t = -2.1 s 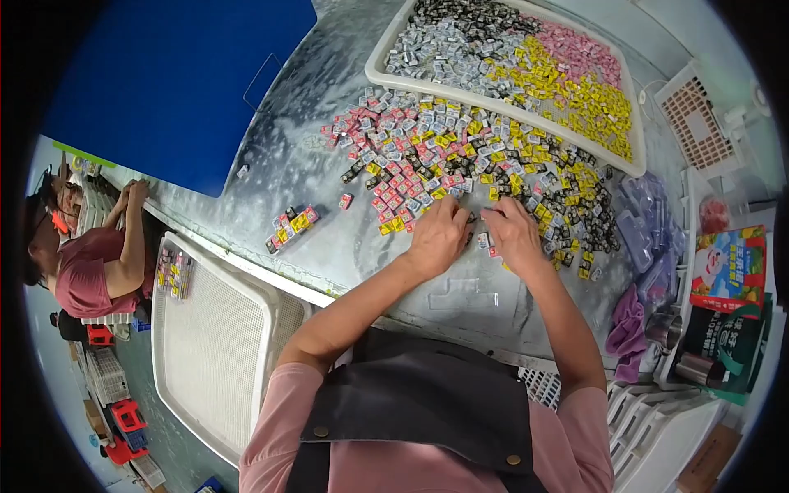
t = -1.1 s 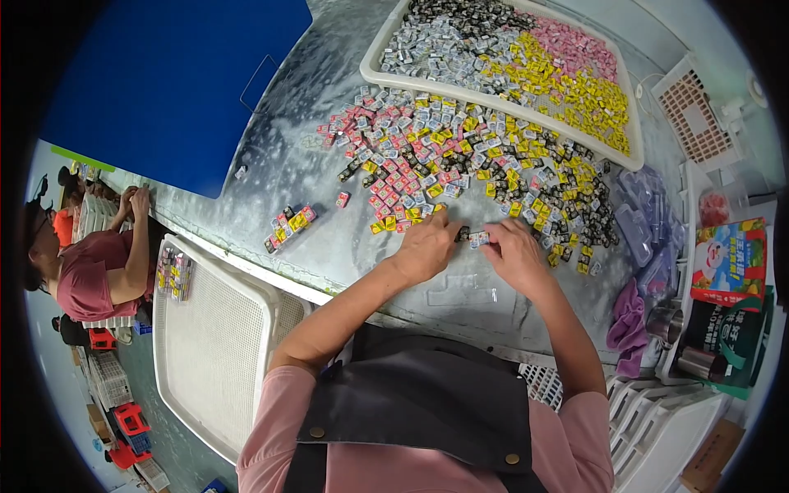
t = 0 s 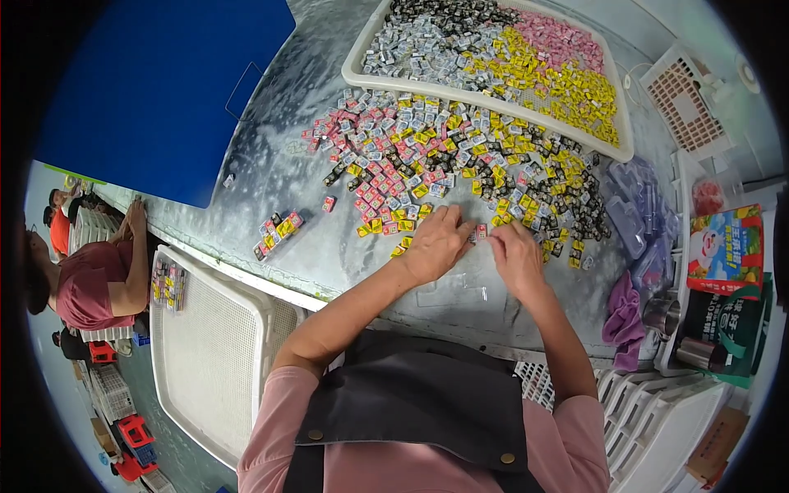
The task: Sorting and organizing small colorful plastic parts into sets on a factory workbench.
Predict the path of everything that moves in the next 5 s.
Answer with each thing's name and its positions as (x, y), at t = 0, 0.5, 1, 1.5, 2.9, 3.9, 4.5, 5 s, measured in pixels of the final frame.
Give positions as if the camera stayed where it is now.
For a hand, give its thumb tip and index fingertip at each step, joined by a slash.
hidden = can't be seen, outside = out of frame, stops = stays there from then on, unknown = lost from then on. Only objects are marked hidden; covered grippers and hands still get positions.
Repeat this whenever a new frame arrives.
long row of pink, black, white and yellow pieces: (478, 232) (460, 236) stops
left hand: (466, 246)/(473, 221) (431, 253)/(429, 218) (427, 250)/(427, 224) (409, 254)/(405, 242) (431, 245)/(434, 221) (427, 245)/(431, 221) (424, 243)/(428, 220) (430, 248)/(434, 220)
right hand: (489, 241)/(494, 237) (492, 241)/(494, 226) (483, 246)/(489, 230) (524, 255)/(527, 243) (476, 246)/(474, 223) (475, 244)/(476, 221) (478, 246)/(480, 216) (484, 242)/(482, 219)

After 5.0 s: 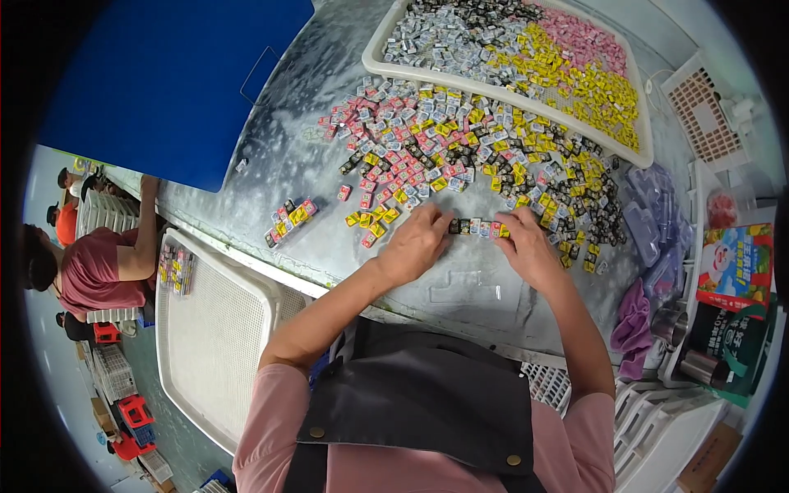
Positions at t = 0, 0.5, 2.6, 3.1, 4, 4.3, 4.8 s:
long row of pink, black, white and yellow pieces: (476, 228) (474, 227) hidden (465, 281) stops
left hand: (446, 243)/(451, 214) (450, 237)/(459, 217) (441, 299)/(455, 275) (417, 242)/(419, 211) (440, 225)/(443, 211) (447, 230)/(450, 214) (443, 235)/(450, 208)
right hand: (501, 240)/(500, 216) (487, 240)/(487, 222) (480, 300)/(474, 274) (454, 237)/(455, 218) (464, 227)/(461, 210) (469, 226)/(466, 210) (473, 233)/(473, 208)

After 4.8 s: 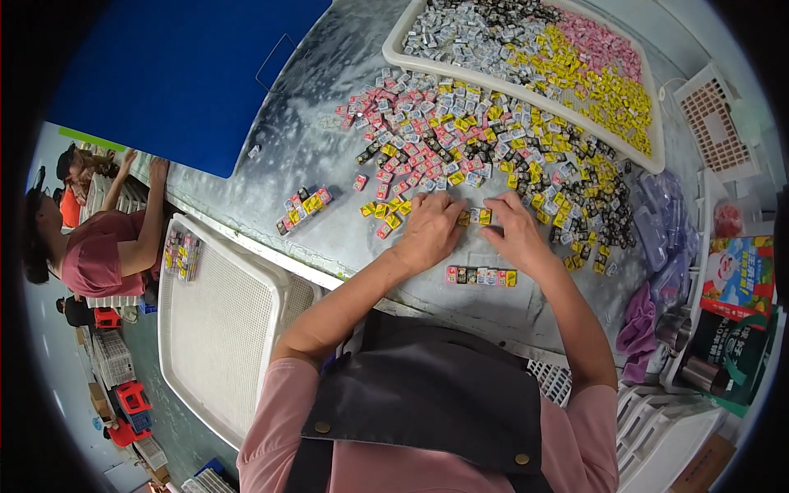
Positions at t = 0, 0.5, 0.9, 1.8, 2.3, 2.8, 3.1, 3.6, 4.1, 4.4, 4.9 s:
clear plastic blister tray: (482, 272) (482, 272) (482, 272) (482, 272) (482, 272) (482, 272) (482, 272) (482, 272) (482, 272) (479, 272) (364, 222)
long row of pink, black, white and yellow pieces: (482, 276) (482, 276) (482, 276) (482, 276) (482, 276) (482, 276) (482, 276) (482, 276) (482, 276) (479, 274) (365, 225)
short row of yellow and white pieces: (475, 217) (476, 216) (483, 243) (482, 259) (482, 260) (479, 257) (481, 258) (485, 258) (485, 258) (485, 256) (370, 205)
left hand: (456, 229)/(464, 203) (463, 223)/(470, 207) (469, 251)/(474, 236) (472, 269)/(481, 252) (462, 272)/(476, 256) (467, 269)/(474, 255) (465, 273)/(478, 256) (475, 292)/(486, 257) (449, 284)/(448, 249) (448, 267)/(446, 259) (337, 232)/(337, 231)
right hand: (486, 229)/(487, 204) (477, 225)/(478, 209) (484, 253)/(486, 237) (489, 266)/(487, 253) (494, 273)/(491, 255) (488, 269)/(486, 257) (488, 273)/(484, 264) (495, 289)/(512, 247) (518, 282)/(526, 261) (526, 271)/(527, 262) (424, 201)/(422, 194)

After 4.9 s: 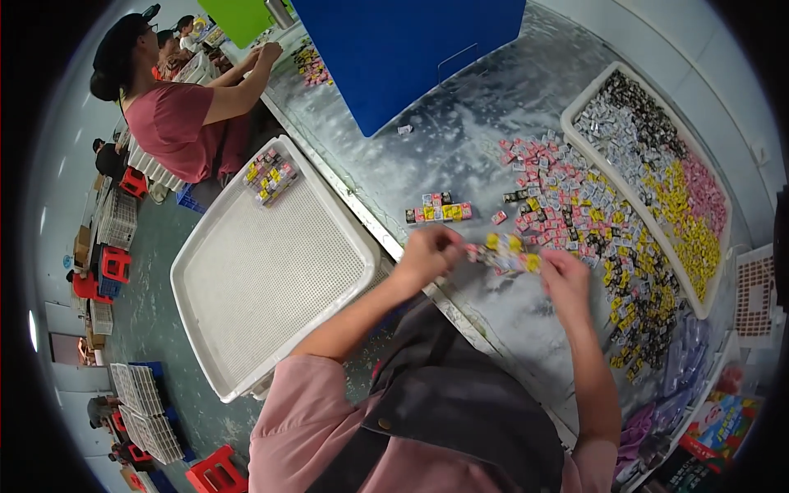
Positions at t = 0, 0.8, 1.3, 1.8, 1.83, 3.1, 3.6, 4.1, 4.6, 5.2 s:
clear plastic blister tray: (504, 256) (438, 206) (446, 212) stops
long row of pink, black, white and yellow pieces: (503, 259) (439, 209) stops
short row of yellow and white pieces: (504, 243) (435, 196) stops
left hand: (459, 248)/(457, 246) (385, 207)/(378, 198) (465, 224)/(465, 213) (490, 267)/(489, 258) (493, 269)/(492, 260) (539, 224)/(534, 195) (556, 272)/(564, 252) (525, 339)/(537, 329) (558, 288)/(569, 273) (545, 283)/(540, 270)
right hand: (540, 261)/(540, 255) (474, 215)/(475, 212) (655, 378)/(662, 374) (665, 358)/(671, 355) (667, 358)/(672, 356) (578, 308)/(603, 283) (595, 320)/(608, 305) (575, 335)/(578, 321) (572, 302)/(581, 285) (575, 322)/(585, 305)

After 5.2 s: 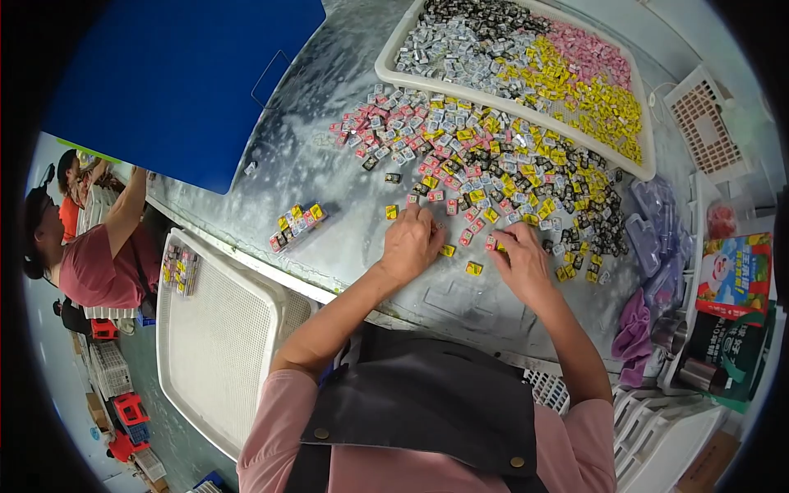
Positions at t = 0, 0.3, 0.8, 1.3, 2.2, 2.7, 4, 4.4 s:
left hand: (441, 233)/(429, 224) (450, 255)/(440, 239) (464, 215)/(468, 194) (457, 223)/(462, 210) (441, 251)/(453, 237) (451, 239)/(464, 221) (464, 242)/(470, 221) (464, 242)/(472, 222)
right hand: (495, 255)/(497, 232) (489, 252)/(492, 232) (484, 241)/(488, 224) (490, 204)/(493, 194) (492, 225)/(500, 225) (486, 230)/(490, 224) (489, 248)/(486, 227) (506, 249)/(507, 235)

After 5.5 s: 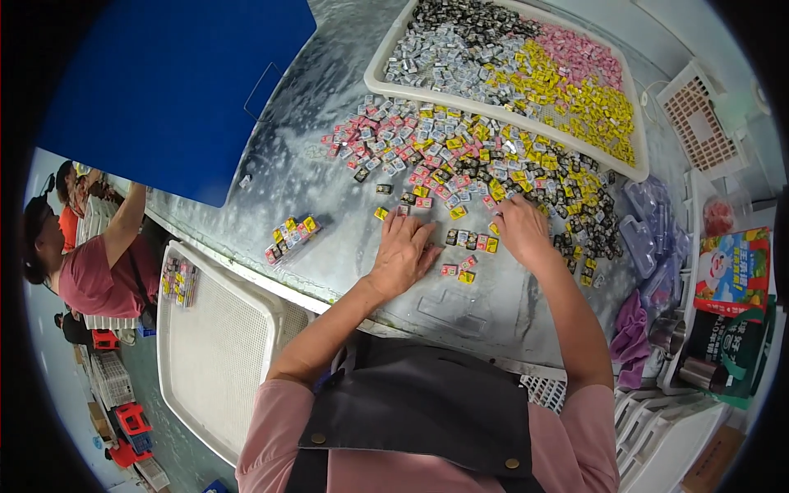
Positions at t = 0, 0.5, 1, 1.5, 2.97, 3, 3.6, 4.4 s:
left hand: (436, 252)/(435, 225) (409, 213)/(410, 196) (424, 215)/(427, 203) (438, 238)/(439, 224) (439, 244)/(448, 222) (440, 245)/(450, 222) (430, 246)/(445, 224) (438, 241)/(434, 234)
right hand: (495, 218)/(501, 212) (505, 222)/(512, 217) (505, 257)/(512, 246) (495, 238)/(505, 223) (494, 253)/(496, 232) (493, 253)/(495, 232) (485, 251)/(487, 232) (483, 250)/(486, 232)

